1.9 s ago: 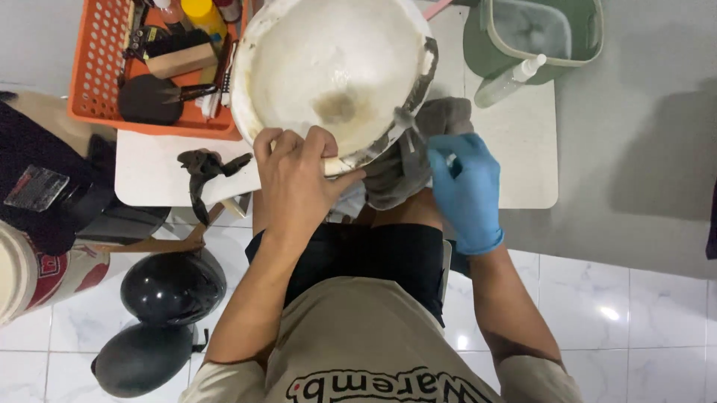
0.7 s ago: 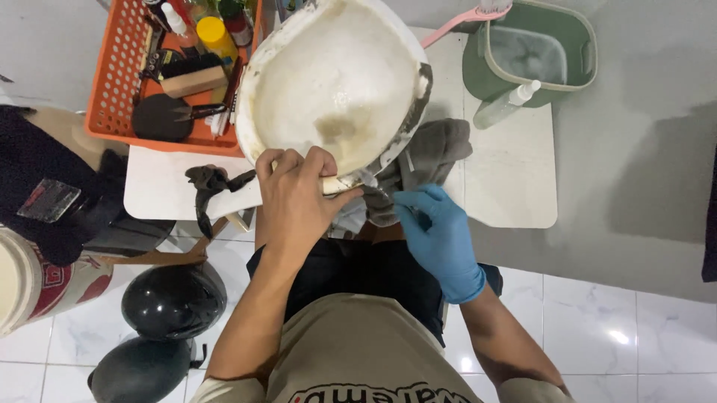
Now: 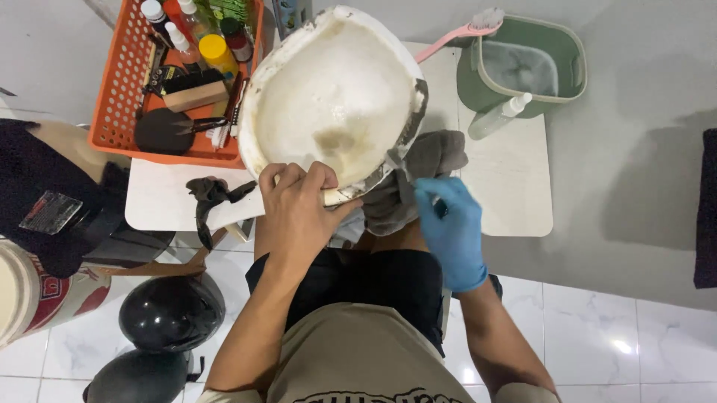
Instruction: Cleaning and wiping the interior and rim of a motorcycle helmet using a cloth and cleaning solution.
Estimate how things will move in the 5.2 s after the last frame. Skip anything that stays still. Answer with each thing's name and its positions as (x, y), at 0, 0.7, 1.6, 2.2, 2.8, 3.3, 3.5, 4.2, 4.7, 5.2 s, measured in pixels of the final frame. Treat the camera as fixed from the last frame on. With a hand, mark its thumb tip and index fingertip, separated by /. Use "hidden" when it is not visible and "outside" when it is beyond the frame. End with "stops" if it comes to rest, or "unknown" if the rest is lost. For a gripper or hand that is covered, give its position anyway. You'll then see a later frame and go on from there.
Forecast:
clear-handled toothbrush: (409, 179) (383, 210) (396, 194) (439, 147) (417, 172) (432, 165) (441, 151) (441, 152) (441, 152) (397, 201)
right hand: (418, 192)/(417, 183) (386, 217)/(386, 208) (412, 194)/(412, 189) (452, 158)/(448, 153) (423, 180)/(419, 172) (433, 176)/(428, 164) (450, 161)/(446, 151) (460, 159)/(452, 151) (448, 157)/(445, 148) (402, 208)/(399, 201)

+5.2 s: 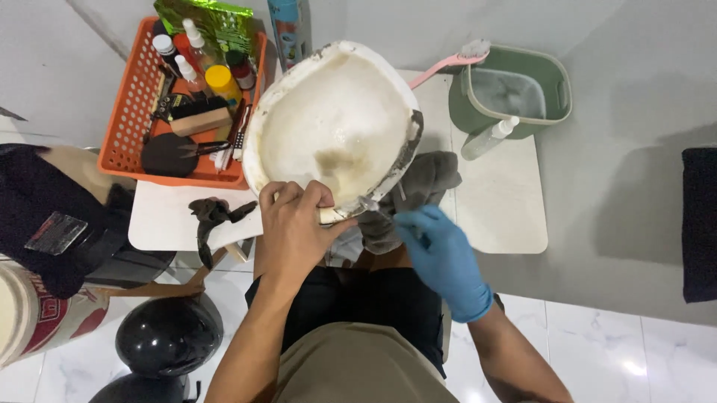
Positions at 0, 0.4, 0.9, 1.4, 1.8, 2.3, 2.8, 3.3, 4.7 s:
clear-handled toothbrush: (393, 221) (412, 191) (409, 201) (408, 206) (393, 227) (399, 165) (399, 166) (398, 171) (452, 203)
left hand: (351, 221)/(325, 209) (353, 221)/(326, 210) (351, 219)/(325, 210) (352, 218)/(326, 208) (354, 219)/(327, 209) (357, 215)/(354, 194) (371, 200)/(368, 199) (363, 206)/(366, 204) (403, 205)/(398, 200)
right hand: (398, 228)/(395, 221) (421, 200)/(419, 194) (414, 205)/(414, 198) (413, 214)/(411, 207) (395, 233)/(394, 225) (406, 191)/(411, 177) (403, 194)/(407, 176) (403, 197)/(408, 176) (450, 226)/(452, 212)

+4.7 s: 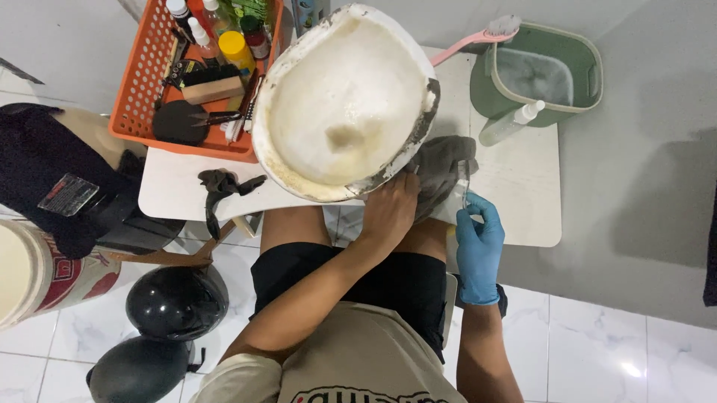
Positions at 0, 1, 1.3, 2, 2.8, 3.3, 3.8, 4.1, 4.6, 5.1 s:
clear-handled toothbrush: (465, 189) (421, 192) (451, 163) (428, 175) (428, 161) stops
small black-handled metal tool: (216, 118) (216, 118) (216, 118) (229, 119) (331, 200) (420, 196) (420, 184) (406, 189) (408, 186) (409, 180)
left hand: (414, 189)/(410, 183) (349, 202)/(345, 185) (354, 210)/(338, 171) (226, 137)/(221, 123) (344, 225)/(327, 222) (374, 214)/(366, 186) (353, 203)/(352, 184) (355, 203)/(356, 182) stops
right hand: (461, 213)/(464, 199) (428, 193)/(425, 188) (456, 188)/(455, 176) (441, 192)/(447, 176) (378, 227)/(357, 200) (426, 190)/(417, 200) (419, 180)/(411, 188) (409, 184)/(402, 189) (407, 182)/(402, 185) (404, 178)/(403, 187)

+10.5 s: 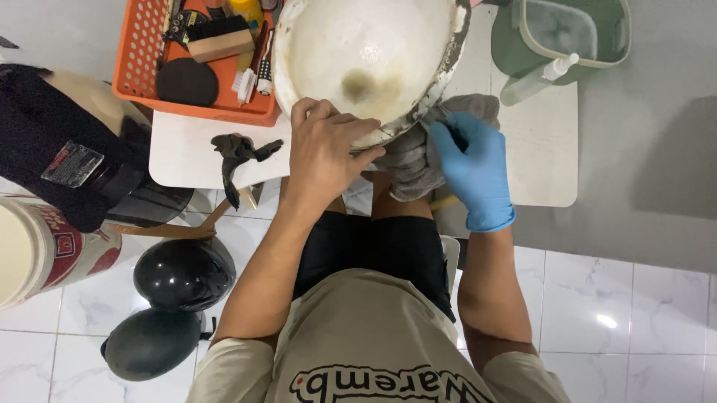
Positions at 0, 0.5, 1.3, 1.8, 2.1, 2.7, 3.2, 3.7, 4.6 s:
small black-handled metal tool: (432, 127) (442, 114) (445, 111) (435, 121) (431, 132) (446, 122) (442, 117) (441, 134) (456, 130)
left hand: (382, 149)/(377, 131) (372, 148)/(369, 127) (384, 145)/(375, 127) (381, 147)/(374, 129) (383, 149)/(377, 130) (385, 151)/(386, 129) (391, 152)/(392, 130) (396, 151)/(392, 130) (398, 147)/(397, 127)
right hand: (440, 125)/(441, 144) (440, 118)/(440, 131) (444, 115)/(443, 118) (432, 122)/(432, 133) (426, 136)/(430, 135) (443, 122)/(444, 133) (438, 113)/(445, 138) (432, 131)/(439, 152) (447, 126)/(449, 123)

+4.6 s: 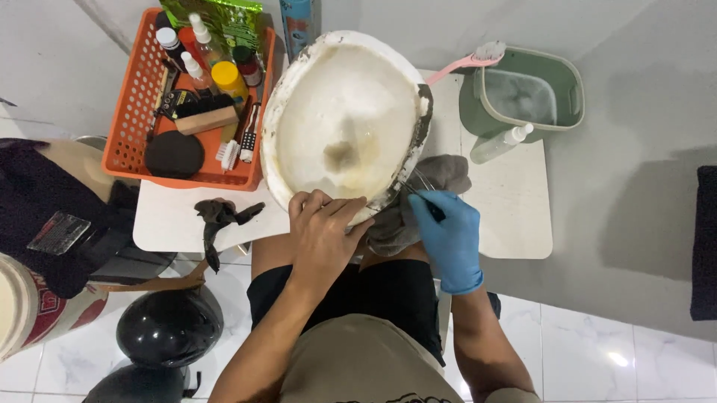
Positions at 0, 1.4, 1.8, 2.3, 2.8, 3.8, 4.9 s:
small black-handled metal tool: (422, 201) (415, 198) (409, 206) (416, 200) (423, 192) (416, 186) (410, 206)
right hand: (414, 198)/(415, 195) (419, 199)/(412, 194) (403, 211)/(404, 197) (409, 196)/(410, 187) (413, 189)/(413, 187) (413, 185)/(415, 176) (403, 206)/(406, 203)

